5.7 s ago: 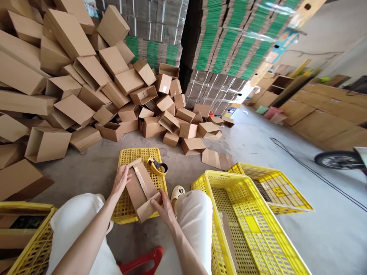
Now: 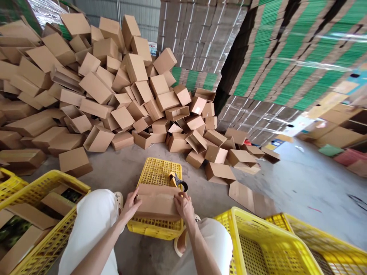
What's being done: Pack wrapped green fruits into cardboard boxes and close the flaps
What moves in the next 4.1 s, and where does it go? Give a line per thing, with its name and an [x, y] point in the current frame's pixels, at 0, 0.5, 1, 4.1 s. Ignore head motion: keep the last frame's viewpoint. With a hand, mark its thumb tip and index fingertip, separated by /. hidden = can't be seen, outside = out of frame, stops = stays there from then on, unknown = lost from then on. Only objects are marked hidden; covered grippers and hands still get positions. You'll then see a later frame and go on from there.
left hand: [140, 199]/[138, 187] [144, 199]/[141, 186] [146, 198]/[144, 189] [138, 187]/[142, 185]
right hand: [176, 198]/[173, 198] [176, 200]/[183, 188] unknown

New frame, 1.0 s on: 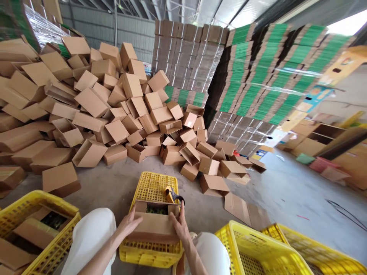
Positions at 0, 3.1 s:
left hand: [141, 217]/[138, 206] [134, 205]/[137, 203]

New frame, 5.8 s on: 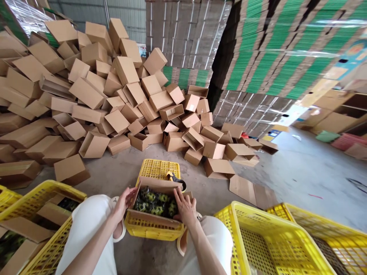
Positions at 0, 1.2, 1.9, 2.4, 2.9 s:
left hand: [132, 190]/[137, 189] [135, 190]/[138, 190] [139, 200]/[139, 191] stops
right hand: [178, 217]/[173, 189] [179, 218]/[177, 204] [175, 202]/[171, 201] [173, 204]/[177, 191] [171, 203]/[172, 195]

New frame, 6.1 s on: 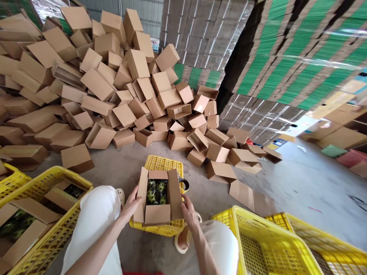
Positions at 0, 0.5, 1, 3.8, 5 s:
cardboard box of wrapped green fruits: [157, 198] [159, 198] [158, 195] [59, 188] [59, 188]
cardboard box of wrapped green fruits: [18, 228] [18, 228] [18, 228] [164, 196] [163, 194]
left hand: [141, 197]/[141, 185] [145, 217]/[141, 212] [140, 202]/[142, 198] [141, 189]/[143, 187] [143, 191]/[141, 175]
right hand: [182, 202]/[180, 195] [183, 204]/[183, 192] [178, 197]/[181, 184] unknown

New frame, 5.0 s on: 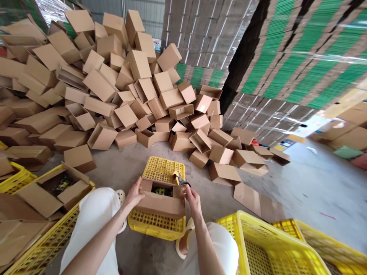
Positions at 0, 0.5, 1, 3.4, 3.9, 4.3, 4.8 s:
cardboard box of wrapped green fruits: [161, 199] [161, 200] [160, 198] [158, 204] [157, 206] [159, 211] [160, 207]
left hand: [142, 194]/[140, 177] [143, 192]/[140, 182] [141, 187]/[140, 183] [143, 203]/[145, 205] [142, 202]/[142, 199] [143, 201]/[141, 197] [143, 217]/[146, 193]
right hand: [185, 187]/[182, 187] [182, 196]/[183, 191] [180, 192]/[185, 187] [181, 216]/[182, 207] [173, 224]/[170, 233] [167, 236]/[170, 212] [161, 228]/[163, 212]

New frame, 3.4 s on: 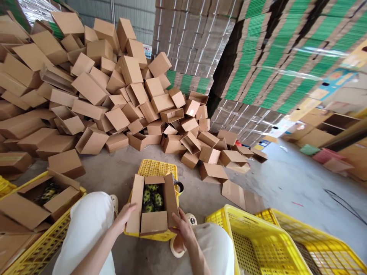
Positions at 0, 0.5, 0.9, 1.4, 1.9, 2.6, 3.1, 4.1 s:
cardboard box of wrapped green fruits: [153, 202] [152, 205] [154, 209] [155, 206] [152, 201] [154, 209] [155, 207] [157, 192]
plastic-wrapped green fruit: hidden hidden hidden hidden hidden [149, 203] [149, 203] [156, 174]
left hand: [139, 203]/[140, 205] [138, 202]/[137, 200] [138, 201]/[136, 198] [139, 217]/[141, 194] [136, 210]/[145, 204] [138, 207]/[142, 197] [140, 208]/[151, 192] [154, 184]/[152, 182]
right hand: [175, 212]/[175, 204] [169, 220]/[165, 228] [162, 232]/[165, 209] [156, 226]/[158, 211] [161, 191]/[158, 180] [175, 212]/[177, 202] [163, 219]/[164, 196] [162, 198]/[161, 192]

